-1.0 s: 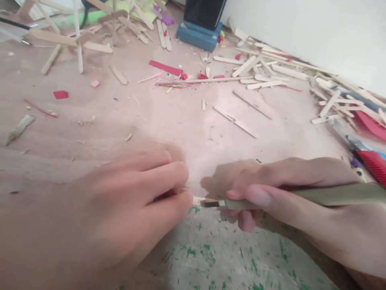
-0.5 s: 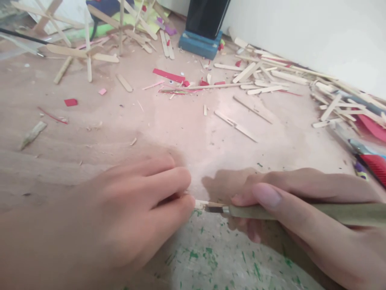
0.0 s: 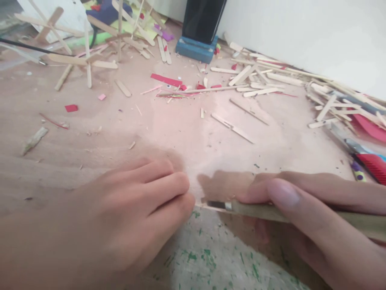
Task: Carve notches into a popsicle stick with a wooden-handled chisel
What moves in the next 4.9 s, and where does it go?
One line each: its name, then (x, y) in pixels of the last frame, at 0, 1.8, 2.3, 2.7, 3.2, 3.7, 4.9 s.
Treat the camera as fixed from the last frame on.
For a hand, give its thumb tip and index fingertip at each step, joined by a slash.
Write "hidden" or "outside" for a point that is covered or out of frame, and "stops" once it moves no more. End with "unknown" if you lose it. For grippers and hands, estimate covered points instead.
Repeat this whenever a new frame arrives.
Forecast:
wooden-handled chisel: (311, 217) hidden (253, 229) (263, 217) (271, 206) (267, 210) (264, 210)
notched popsicle stick: (200, 205) (196, 200) stops
left hand: (176, 205)/(188, 213) (175, 190)/(188, 205) (177, 192)/(175, 220) (173, 190)/(182, 215) (171, 186)/(186, 213) (171, 188)/(187, 213) (170, 189)/(185, 213)

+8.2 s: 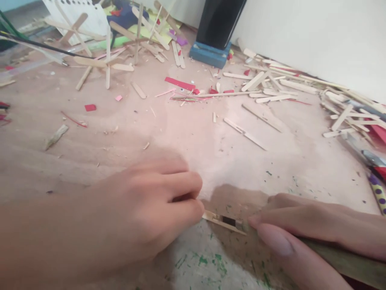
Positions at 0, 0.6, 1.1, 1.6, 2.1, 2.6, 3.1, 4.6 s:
wooden-handled chisel: hidden hidden (291, 263) (309, 247) (324, 234) (339, 243) hidden (357, 243)
left hand: (196, 208)/(196, 222) (192, 202)/(194, 221) (184, 200)/(186, 226) (176, 204)/(176, 226) (180, 198)/(182, 230) (180, 204)/(194, 225) (188, 206)/(199, 224) (188, 204)/(197, 225)

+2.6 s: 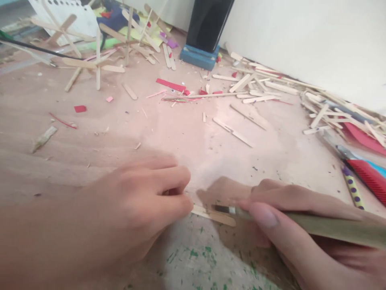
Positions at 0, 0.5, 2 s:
wooden-handled chisel: (305, 224) (309, 237) (319, 223)
right hand: (237, 201)/(236, 214) (239, 213)/(242, 216) (228, 203)/(227, 208)

